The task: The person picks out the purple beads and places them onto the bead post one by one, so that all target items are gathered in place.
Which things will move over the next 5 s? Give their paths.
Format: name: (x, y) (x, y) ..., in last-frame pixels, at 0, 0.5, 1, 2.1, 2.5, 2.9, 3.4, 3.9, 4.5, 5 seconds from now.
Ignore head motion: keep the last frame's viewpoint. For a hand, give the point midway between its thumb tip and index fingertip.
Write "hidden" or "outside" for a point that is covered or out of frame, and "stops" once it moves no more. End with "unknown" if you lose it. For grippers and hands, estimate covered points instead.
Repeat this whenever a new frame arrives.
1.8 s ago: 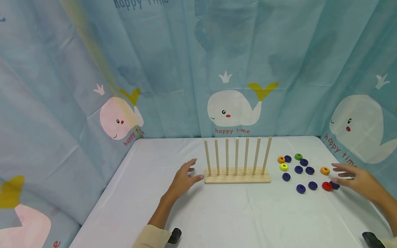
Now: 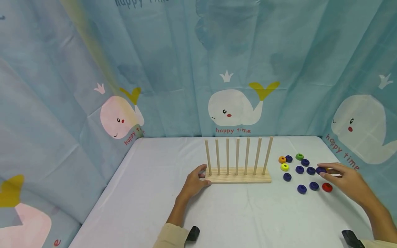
purple bead: (321, 170) (306, 163) (298, 159) (274, 145) (264, 142) (255, 140) (243, 139) (232, 138) (223, 137) (216, 138)
right hand: (317, 171) (305, 165) (296, 159) (273, 147) (263, 144) (254, 142) (241, 141) (228, 140) (220, 138) (213, 139)

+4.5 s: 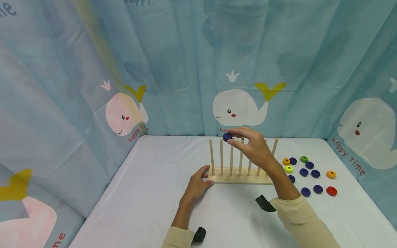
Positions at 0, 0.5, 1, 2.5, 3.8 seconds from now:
purple bead: (227, 137) (220, 138) (215, 138) (213, 173) (213, 173)
right hand: (225, 138) (217, 138) (212, 140) (214, 137) (267, 141)

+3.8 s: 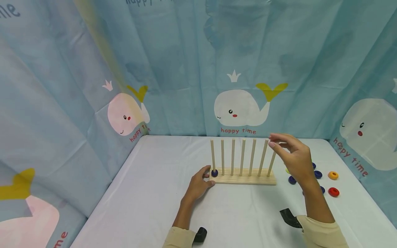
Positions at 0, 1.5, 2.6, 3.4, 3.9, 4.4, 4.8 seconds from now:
purple bead: (318, 175) (318, 175) (318, 175) (318, 175) (315, 175) (317, 170) (315, 159)
right hand: (268, 141) (321, 150) (321, 166) (320, 172) (319, 174) (320, 170) (318, 158)

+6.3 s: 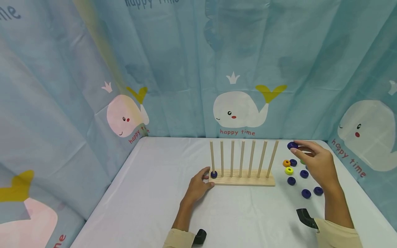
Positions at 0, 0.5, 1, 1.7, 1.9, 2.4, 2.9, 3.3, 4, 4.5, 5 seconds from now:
purple bead: (292, 146) (285, 143) (278, 139) (260, 137) (255, 138) (241, 139) (231, 138) (226, 139) (217, 141) (213, 140) (212, 139)
right hand: (293, 146) (284, 144) (277, 139) (259, 138) (253, 139) (238, 139) (228, 139) (222, 140) (214, 142) (210, 142) (209, 141)

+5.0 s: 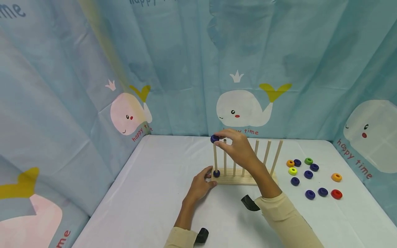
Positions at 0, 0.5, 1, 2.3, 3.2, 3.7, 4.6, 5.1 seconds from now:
purple bead: (215, 138) (216, 171) stops
right hand: (211, 140) (216, 139) (229, 138) (278, 146) (295, 146) (304, 149) (309, 161) (308, 167)

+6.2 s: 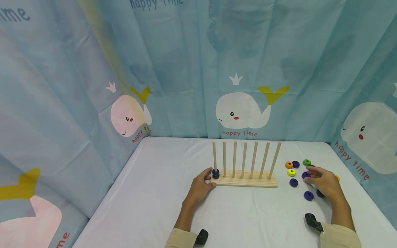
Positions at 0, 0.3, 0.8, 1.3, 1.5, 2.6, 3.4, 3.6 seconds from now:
purple bead: (306, 176) (305, 173) (305, 165) (304, 159) (303, 155) (294, 145) (280, 140) (275, 138)
right hand: (307, 175) (307, 173) (304, 164) (305, 158) (304, 154) (294, 144) (279, 140) (274, 139)

